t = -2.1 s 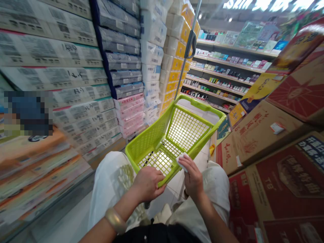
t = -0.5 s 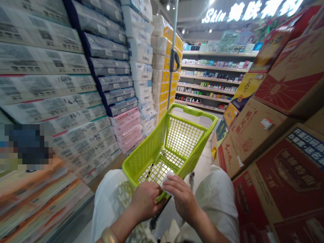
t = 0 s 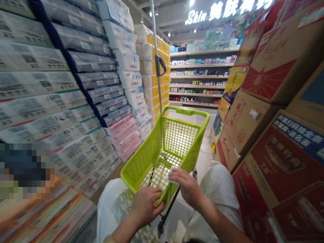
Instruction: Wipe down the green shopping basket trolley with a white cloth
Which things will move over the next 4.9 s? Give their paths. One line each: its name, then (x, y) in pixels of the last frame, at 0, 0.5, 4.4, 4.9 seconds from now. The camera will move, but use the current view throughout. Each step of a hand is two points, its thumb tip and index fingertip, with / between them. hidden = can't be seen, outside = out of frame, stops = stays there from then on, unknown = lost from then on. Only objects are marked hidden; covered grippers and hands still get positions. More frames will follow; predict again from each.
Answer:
green shopping basket trolley: (166, 153) (165, 150) (170, 159) (168, 157)
white cloth: (173, 174) (171, 164) (171, 169) (185, 162)
left hand: (164, 202)/(160, 205) (156, 190)/(153, 195) (139, 175)/(139, 164) (166, 178)/(167, 174)
right hand: (177, 181)/(167, 181) (174, 168)/(165, 167) (180, 173)/(168, 169) (189, 168)/(178, 162)

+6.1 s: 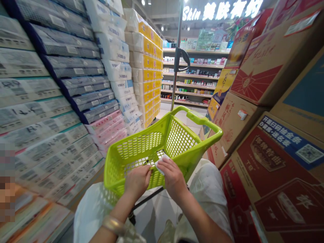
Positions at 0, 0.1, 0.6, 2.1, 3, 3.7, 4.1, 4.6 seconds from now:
white cloth: (161, 163) (169, 159) (171, 162) (186, 154) (174, 161) (167, 165) (171, 161) (170, 160)
right hand: (168, 169)/(158, 164) (175, 166)/(164, 160) (176, 168)/(166, 162) (186, 162)/(177, 155) (177, 167)/(166, 161) (175, 170)/(163, 164) (177, 167)/(166, 162) (177, 163)/(166, 159)

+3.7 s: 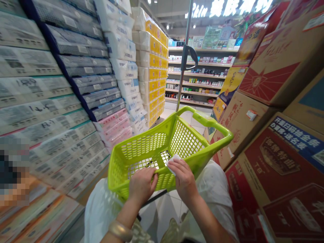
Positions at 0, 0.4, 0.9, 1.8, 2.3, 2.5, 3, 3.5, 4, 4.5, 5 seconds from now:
green shopping basket trolley: (166, 153) (164, 151) (164, 150) (162, 150) (162, 150) (162, 150) (162, 148) (162, 147) (160, 148) stops
white cloth: (173, 163) (177, 160) (176, 158) (183, 154) (185, 152) (194, 149) (197, 147) (205, 146) (208, 147) (212, 147) (212, 147)
left hand: (155, 173)/(156, 173) (154, 172)/(154, 172) (153, 170)/(154, 170) (157, 165)/(155, 150) (174, 168)/(176, 157) (172, 167)/(175, 157) (168, 164)/(171, 156) (164, 163)/(167, 156) (162, 163)/(164, 158) (161, 164)/(164, 159) (161, 164)/(163, 160)
right hand: (181, 169)/(169, 162) (183, 166)/(172, 160) (183, 162)/(172, 157) (187, 160)/(176, 154) (192, 159)/(180, 152) (199, 157)/(188, 150) (201, 154)/(190, 147) (208, 153)/(197, 146) (210, 154)/(199, 146) (214, 153)/(203, 145) (213, 155)/(202, 146)

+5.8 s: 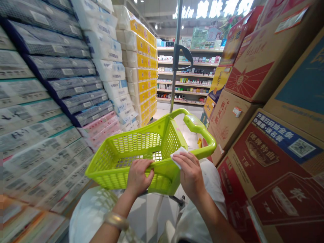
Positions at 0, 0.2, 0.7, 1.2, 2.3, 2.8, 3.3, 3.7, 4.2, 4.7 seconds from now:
green shopping basket trolley: (150, 153) (150, 153) (150, 153) (150, 151) (149, 148) (149, 159) (154, 166) (156, 174) stops
white cloth: (178, 157) (204, 147) (204, 146) (207, 140) (175, 166) (182, 177) (188, 180) (188, 193) (182, 206) (164, 234)
left hand: (152, 168)/(155, 163) (152, 169)/(155, 164) (152, 168)/(155, 163) (151, 163)/(152, 160) (165, 180)/(163, 170) (168, 191)/(164, 181) (167, 207)/(163, 196) (171, 224)/(164, 209) (170, 230)/(164, 214) (168, 227)/(163, 210)
right hand: (187, 162)/(174, 156) (205, 155)/(194, 147) (208, 151)/(197, 145) (210, 144)/(204, 140) (183, 176)/(172, 168) (188, 187)/(175, 182) (192, 192)/(178, 185) (190, 206)/(176, 200) (188, 222)/(173, 218) (178, 242)/(160, 240)

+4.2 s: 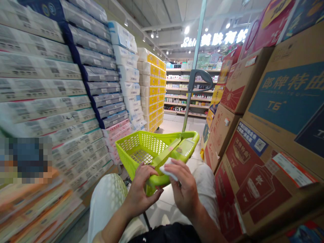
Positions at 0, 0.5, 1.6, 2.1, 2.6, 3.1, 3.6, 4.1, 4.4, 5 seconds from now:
white cloth: (169, 168) (156, 179) (174, 166) (178, 168) (172, 172) (167, 173) (172, 168) (183, 159) (165, 162) (172, 146)
left hand: (161, 188)/(159, 180) (160, 187)/(158, 178) (159, 187)/(156, 178) (159, 187)/(155, 178) (159, 186)/(156, 177) (156, 177)/(157, 177) (144, 171)/(147, 178) (130, 164)/(141, 165) (160, 170)/(158, 162) (165, 173)/(154, 171)
right hand: (171, 178)/(162, 172) (164, 186)/(154, 181) (177, 174)/(167, 169) (179, 176)/(171, 171) (174, 180)/(167, 172) (171, 181)/(162, 174) (176, 174)/(167, 168) (185, 165)/(178, 158) (174, 167)/(162, 160) (172, 147)/(166, 149)

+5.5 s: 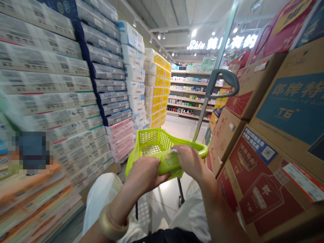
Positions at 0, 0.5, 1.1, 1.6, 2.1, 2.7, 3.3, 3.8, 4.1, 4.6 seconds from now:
white cloth: (173, 152) (171, 161) (170, 166) (175, 162) (188, 157) (191, 156) (175, 162) (184, 158) (191, 157) (182, 160)
left hand: (168, 174)/(157, 172) (167, 174)/(156, 171) (166, 174)/(155, 172) (166, 174)/(155, 173) (164, 174)/(154, 173) (162, 172)/(152, 171) (162, 172)/(152, 171) (161, 174)/(148, 172) (161, 171)/(149, 170) (158, 150)/(156, 145)
right hand: (175, 152)/(168, 154) (178, 167)/(166, 159) (179, 172)/(167, 164) (183, 169)/(171, 160) (192, 163)/(183, 153) (193, 162)/(185, 153) (182, 170)/(171, 162) (190, 166)/(181, 157) (195, 163)/(187, 155) (189, 166)/(179, 158)

